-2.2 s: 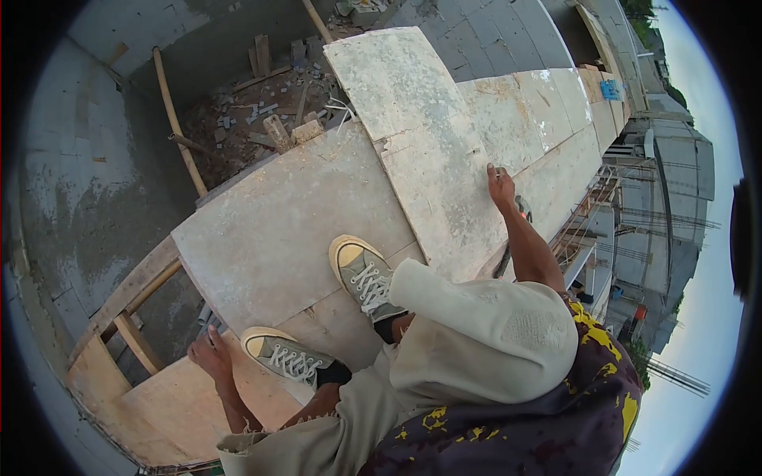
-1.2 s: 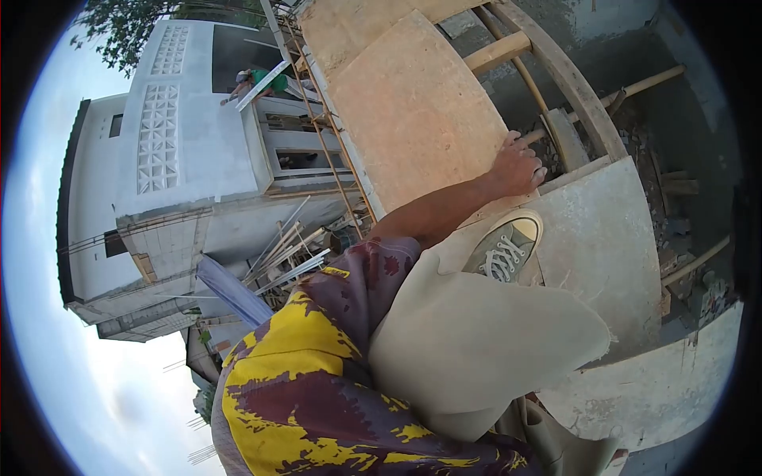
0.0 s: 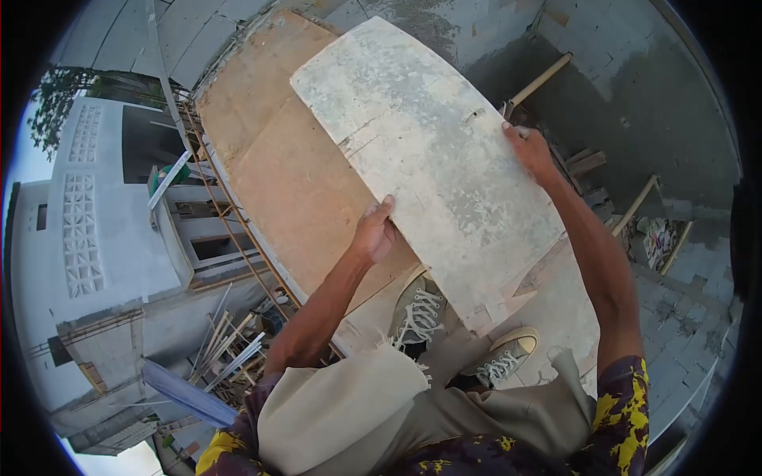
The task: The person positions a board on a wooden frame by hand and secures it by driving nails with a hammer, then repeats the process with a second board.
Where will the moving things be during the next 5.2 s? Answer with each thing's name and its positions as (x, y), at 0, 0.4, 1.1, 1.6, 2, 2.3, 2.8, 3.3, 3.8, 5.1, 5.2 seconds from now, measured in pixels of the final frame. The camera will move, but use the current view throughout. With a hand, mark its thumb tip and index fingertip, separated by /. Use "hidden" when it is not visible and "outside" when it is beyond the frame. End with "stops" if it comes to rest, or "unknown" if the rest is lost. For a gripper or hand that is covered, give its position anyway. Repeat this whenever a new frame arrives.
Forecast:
cement-stained whitish plywood board: (435, 161) (408, 157) (418, 156) (417, 158) (418, 165) (425, 172) (433, 172) (434, 172) (400, 139) (404, 145) (404, 143)
left hand: (390, 195)/(402, 188) (359, 179)/(369, 174) (361, 174)/(372, 170) (363, 171)/(372, 168) (368, 171)/(372, 177) (370, 172)/(373, 177) (363, 160)/(371, 164) (353, 189)/(353, 193) (391, 205)/(356, 172) (369, 179)/(371, 186) (369, 178)/(372, 186)
right hand: (504, 125)/(507, 138) (523, 141)/(525, 150) (534, 180)/(531, 179) (524, 177)/(523, 176) (517, 177)/(518, 176) (511, 180)/(515, 177) (509, 181)/(511, 183) (512, 182)/(519, 180) (513, 177)/(516, 173) (519, 167)/(525, 164) (519, 167)/(525, 164)

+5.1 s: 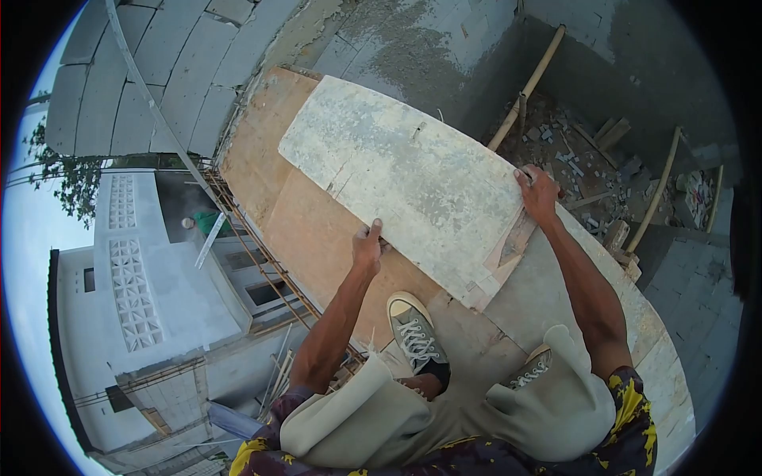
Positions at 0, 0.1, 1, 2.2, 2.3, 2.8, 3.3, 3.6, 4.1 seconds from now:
cement-stained whitish plywood board: (402, 181) (402, 179) (420, 189) (422, 203) (426, 202) (449, 179) (441, 188) (437, 179) (468, 167)
left hand: (378, 219)/(383, 224) (379, 218)/(384, 224) (380, 221)/(378, 237) (379, 221)/(381, 233) (377, 219)/(381, 232) (353, 186)/(355, 199) (366, 200)/(369, 211) (354, 191)/(359, 198) (386, 186)/(398, 193)
right hand: (517, 174)/(525, 168) (517, 174)/(525, 168) (520, 185)/(525, 175) (517, 184)/(520, 177) (518, 178)/(520, 174) (556, 93)/(554, 97) (529, 125)/(530, 128) (524, 123)/(529, 130) (577, 143)/(579, 150)

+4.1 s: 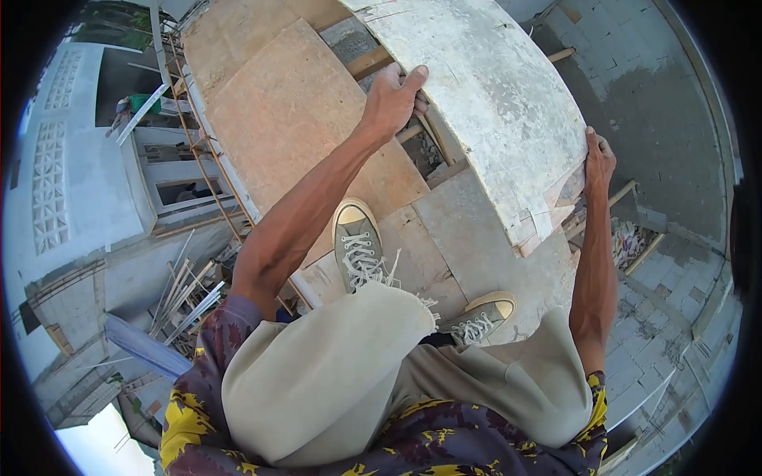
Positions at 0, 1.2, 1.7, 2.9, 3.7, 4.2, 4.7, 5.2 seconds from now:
cement-stained whitish plywood board: (498, 95) (438, 90) (423, 72) (446, 67) (652, 47) (511, 78) (465, 86) (405, 71)
left hand: (428, 67)/(426, 83) (382, 83)/(360, 71) (394, 111)/(380, 80) (366, 76)/(374, 93) unknown
right hand: (589, 130)/(584, 137) (530, 108)/(533, 108) (522, 109)/(525, 105) (562, 126)/(561, 137) unknown

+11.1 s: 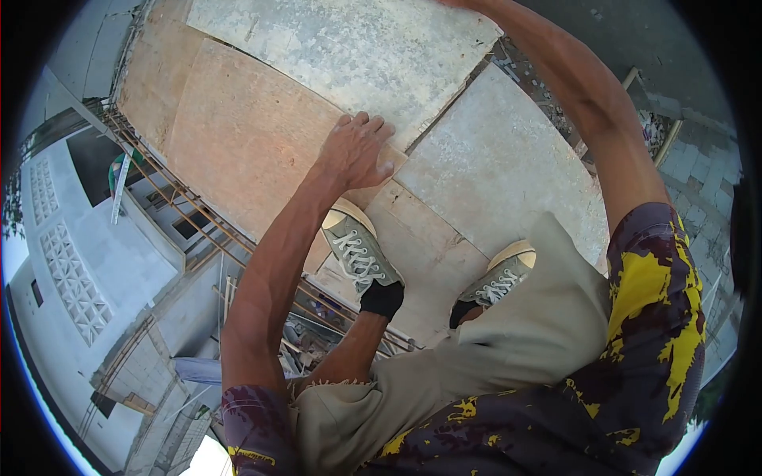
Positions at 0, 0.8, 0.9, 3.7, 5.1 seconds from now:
cement-stained whitish plywood board: hidden (330, 24) (324, 27) (342, 49) (315, 23)

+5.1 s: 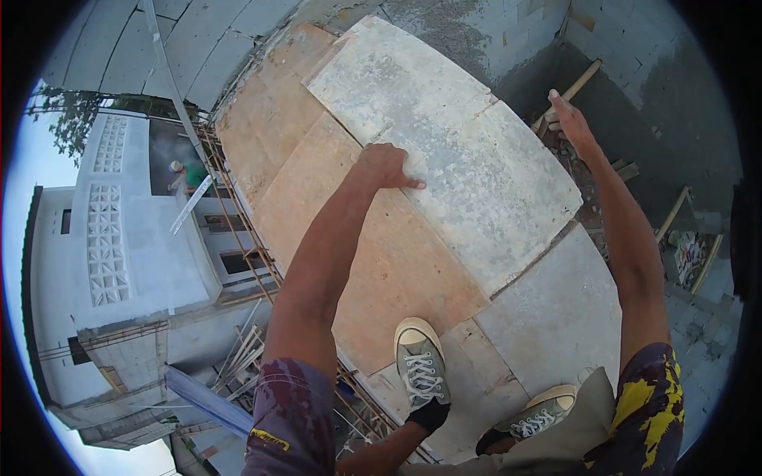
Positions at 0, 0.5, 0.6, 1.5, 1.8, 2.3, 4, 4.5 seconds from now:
cement-stained whitish plywood board: (443, 149) (436, 153) (445, 163) (458, 180) (452, 170) (457, 168) (467, 153) (467, 153)
left hand: (422, 188)/(394, 167) (417, 188)/(392, 167) (418, 187)/(392, 167) (407, 187)/(384, 164) (401, 189)/(382, 166) (420, 190)/(398, 167) (437, 196)/(412, 164) unknown
right hand: (552, 95)/(552, 101) (508, 92)/(513, 103) (515, 104)/(522, 111) (513, 123)/(530, 136) (512, 126)/(526, 135) (518, 138)/(523, 135) (637, 343)/(652, 328) unknown

